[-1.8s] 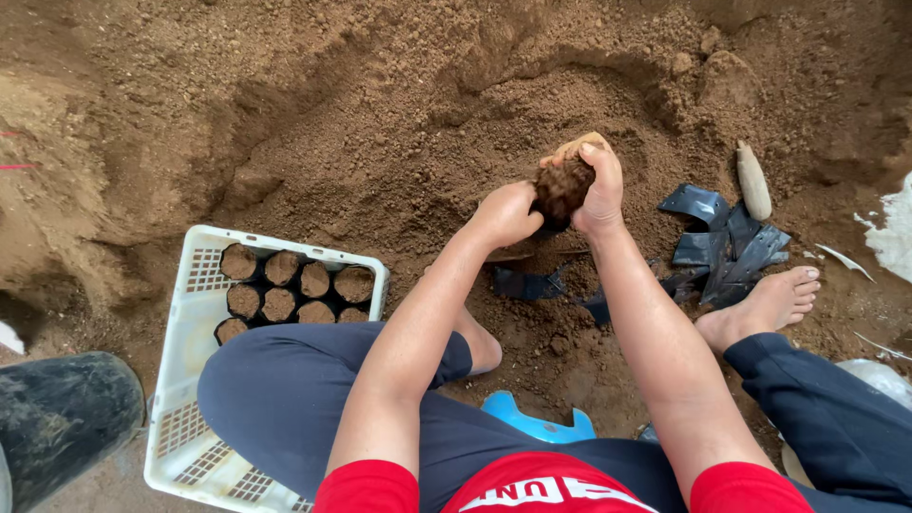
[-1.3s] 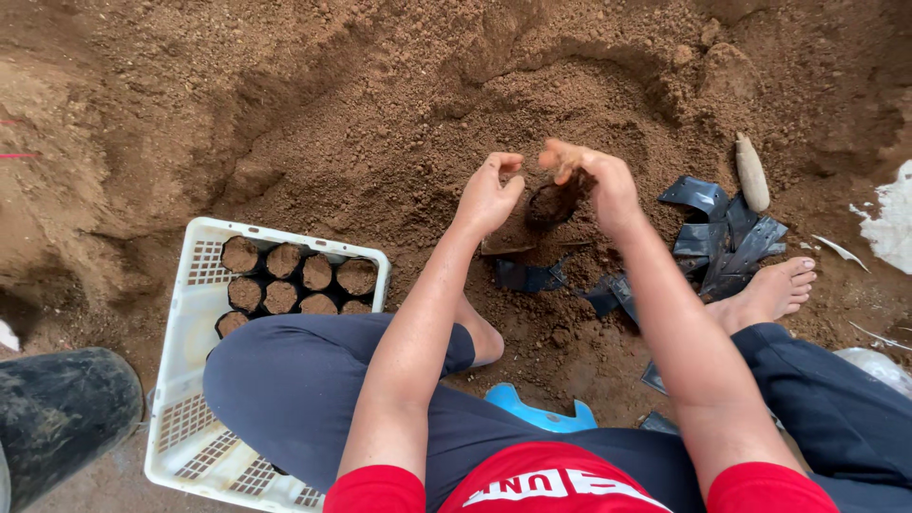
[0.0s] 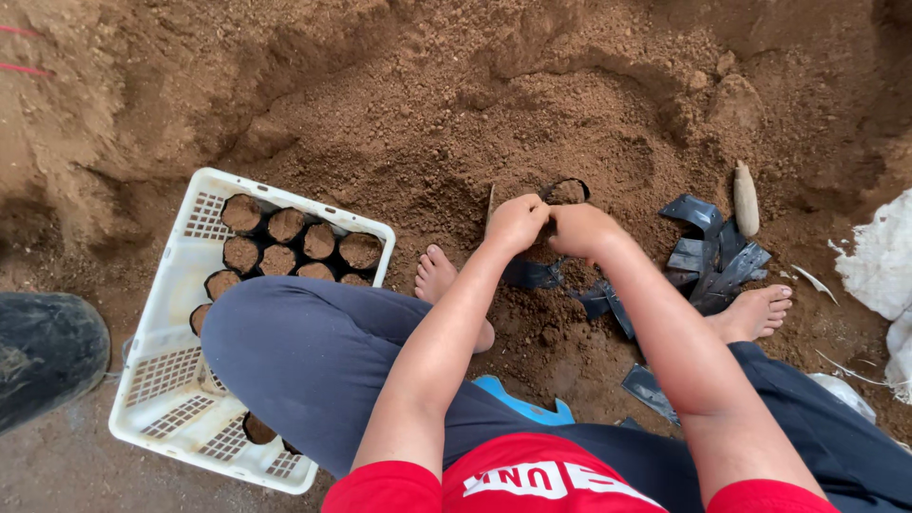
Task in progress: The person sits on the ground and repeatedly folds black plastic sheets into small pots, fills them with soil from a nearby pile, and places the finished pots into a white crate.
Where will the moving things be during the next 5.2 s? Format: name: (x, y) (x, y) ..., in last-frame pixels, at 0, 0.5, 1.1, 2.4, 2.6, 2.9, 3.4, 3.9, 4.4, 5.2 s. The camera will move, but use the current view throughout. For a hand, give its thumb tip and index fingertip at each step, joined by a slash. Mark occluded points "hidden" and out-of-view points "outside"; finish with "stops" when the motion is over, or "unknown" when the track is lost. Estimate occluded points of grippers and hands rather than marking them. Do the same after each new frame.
black plastic pot with soil: (564, 197) (556, 207) (558, 204) (573, 169) (557, 182) (555, 214) (555, 214) (559, 190) (547, 190) (546, 203)
left hand: (547, 206)/(541, 215) (550, 178)/(540, 177) (558, 181)/(560, 171) (549, 180)/(540, 194) (543, 182)/(533, 201) (531, 157)/(519, 168) (601, 100)/(588, 118) (549, 182)/(547, 180) (537, 199)/(538, 174) (537, 202)/(523, 212)
right hand: (558, 243)/(553, 225) (572, 228)/(565, 187) (574, 231)/(570, 194) (600, 167)/(608, 189) (577, 174)/(587, 194) (603, 182)/(612, 197) (599, 124)/(590, 132) (680, 137)/(647, 133) (612, 132)/(595, 147) (572, 177)/(578, 188)

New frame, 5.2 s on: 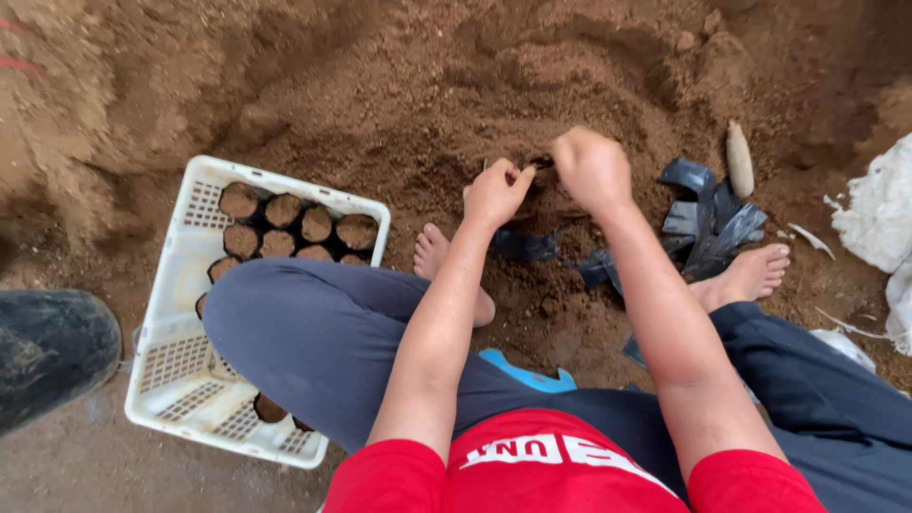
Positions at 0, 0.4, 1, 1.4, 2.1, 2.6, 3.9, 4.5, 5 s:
black plastic pot with soil: (537, 178) (545, 181) (549, 177) (576, 144) (576, 134) (320, 94) (249, 373) (241, 367) (228, 374)
left hand: (528, 176)/(514, 187) (529, 170)/(521, 176) (532, 175)/(523, 184) (538, 138)/(541, 120) (589, 170)/(557, 96) (341, 224)/(171, 194) (140, 437)/(119, 430) (150, 425)/(127, 421) (167, 337)/(140, 326)
right hand: (560, 147)/(567, 159) (565, 162)/(574, 171) (571, 169)/(576, 176) (623, 122)/(615, 138) (670, 149)/(633, 89) (279, 214)/(254, 160) (229, 400)/(190, 397) (218, 404)/(166, 394) (218, 265)/(197, 246)

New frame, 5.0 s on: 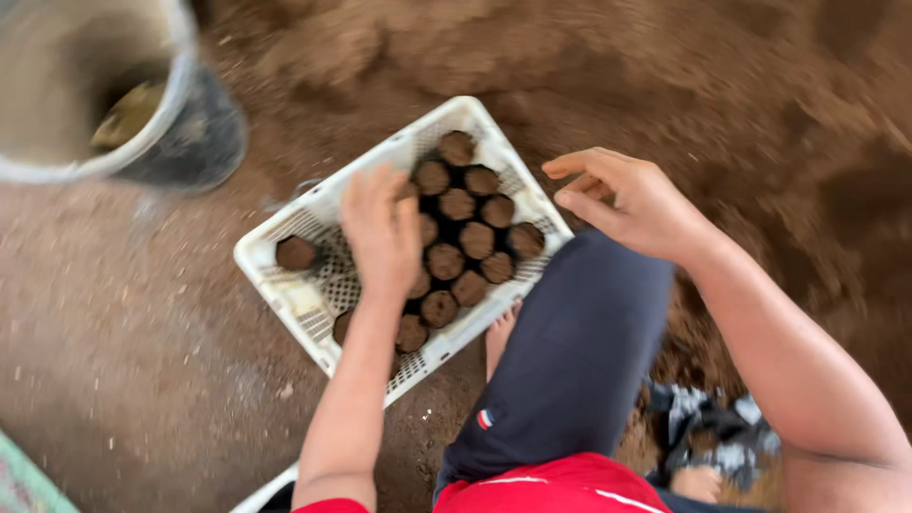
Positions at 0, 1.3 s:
left hand: (410, 203)/(401, 176) (849, 400)/(829, 388)
right hand: (560, 198)/(547, 168) (901, 388)/(904, 399)

